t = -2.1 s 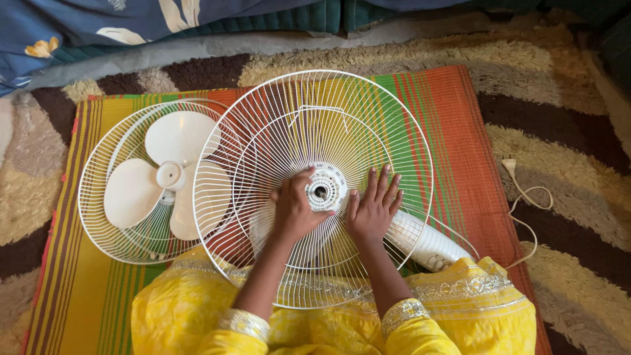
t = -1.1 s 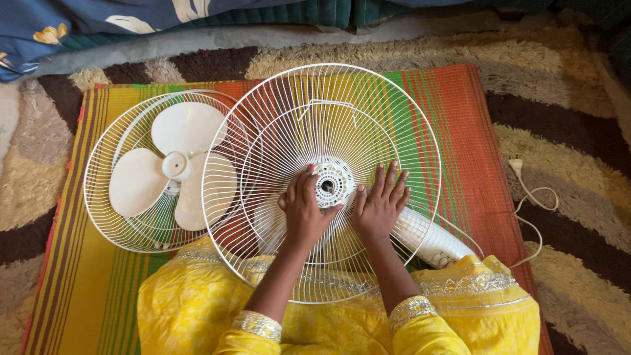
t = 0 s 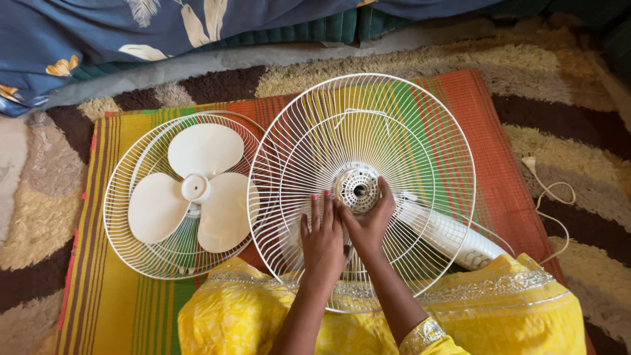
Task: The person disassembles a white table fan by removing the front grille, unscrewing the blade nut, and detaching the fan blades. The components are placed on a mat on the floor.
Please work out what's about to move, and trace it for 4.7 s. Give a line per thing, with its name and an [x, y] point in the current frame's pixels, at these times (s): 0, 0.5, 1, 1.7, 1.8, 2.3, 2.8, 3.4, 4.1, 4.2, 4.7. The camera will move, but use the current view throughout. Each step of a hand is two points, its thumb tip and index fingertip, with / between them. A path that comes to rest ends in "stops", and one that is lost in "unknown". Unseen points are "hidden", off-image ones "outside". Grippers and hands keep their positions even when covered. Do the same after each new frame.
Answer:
round white perforated lock nut: [359, 190] [357, 191] [355, 193] [361, 197] [361, 202] [349, 207] [204, 205] [224, 219] [215, 226] stops
left hand: [344, 242]/[338, 200] [351, 245]/[336, 203] [352, 248]/[335, 204] [363, 226]/[335, 197] [356, 220]/[338, 204] [338, 222]/[333, 220] [199, 232]/[192, 224] [232, 225]/[229, 230] [261, 233]/[270, 219] [259, 232]/[269, 218] [275, 239]/[269, 213]
right hand: [340, 205]/[385, 180] [349, 215]/[372, 166] [359, 217]/[363, 170] [376, 205]/[375, 194] [380, 209]/[376, 198] [354, 244]/[382, 201] [352, 250]/[385, 203] [352, 250]/[384, 203] [371, 245]/[385, 205] [393, 233]/[406, 201] [454, 221]/[456, 213]

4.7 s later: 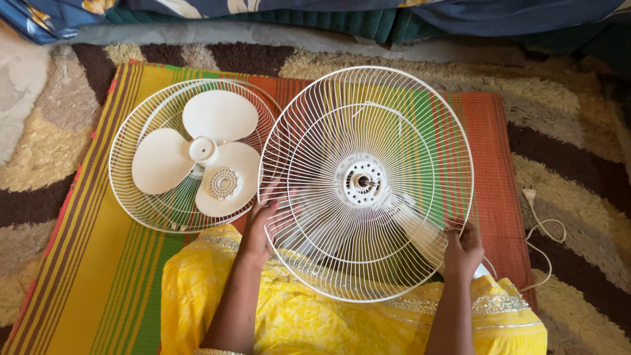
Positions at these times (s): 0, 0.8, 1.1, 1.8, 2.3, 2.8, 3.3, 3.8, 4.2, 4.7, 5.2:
white wire rear fan grille: [364, 182] [374, 172] [376, 159] [194, 115] [186, 151] [195, 146] [201, 146] stops
white cleaning cloth: [320, 223] [320, 223] [320, 223] [320, 223] [320, 223] [320, 223] [320, 223] [317, 218] [322, 218] [327, 245] [350, 231]
left hand: [277, 201]/[275, 178] [270, 225]/[269, 177] [247, 229]/[254, 174] [145, 234]/[135, 210] [164, 212]/[156, 201] [189, 202]/[193, 192] [295, 218]/[261, 218] [291, 223]/[288, 224] [296, 218]/[302, 217] [290, 202]/[315, 222] [302, 224]/[310, 207]
right hand: [451, 228]/[455, 221] [485, 234]/[499, 211] [519, 252]/[521, 216] [281, 242]/[284, 206] [312, 241]/[308, 224] [347, 232]/[347, 221] [341, 243]/[352, 239] [336, 239]/[350, 236] [334, 233]/[330, 232] [334, 251]/[336, 234] [375, 233]/[394, 212]

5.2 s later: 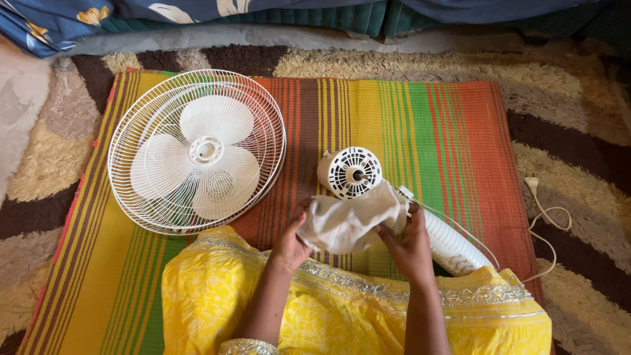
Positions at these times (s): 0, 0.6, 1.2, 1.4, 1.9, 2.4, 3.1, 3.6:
white cleaning cloth: [351, 219] [358, 210] [354, 220] [360, 227] [363, 243] [356, 239] [345, 213] [344, 203]
left hand: [306, 219]/[313, 202] [327, 234]/[329, 210] [313, 201]/[320, 204] [319, 209]/[327, 212] [352, 229]/[354, 217] [343, 224]/[349, 225] [331, 209]/[328, 197] [322, 204]/[317, 191]
right hand: [377, 225]/[395, 204] [399, 219]/[399, 209] [409, 210]/[399, 210] [412, 213]/[393, 210] [352, 225]/[355, 216] [365, 223]/[364, 214] [341, 242]/[342, 214] [351, 227]/[359, 208]

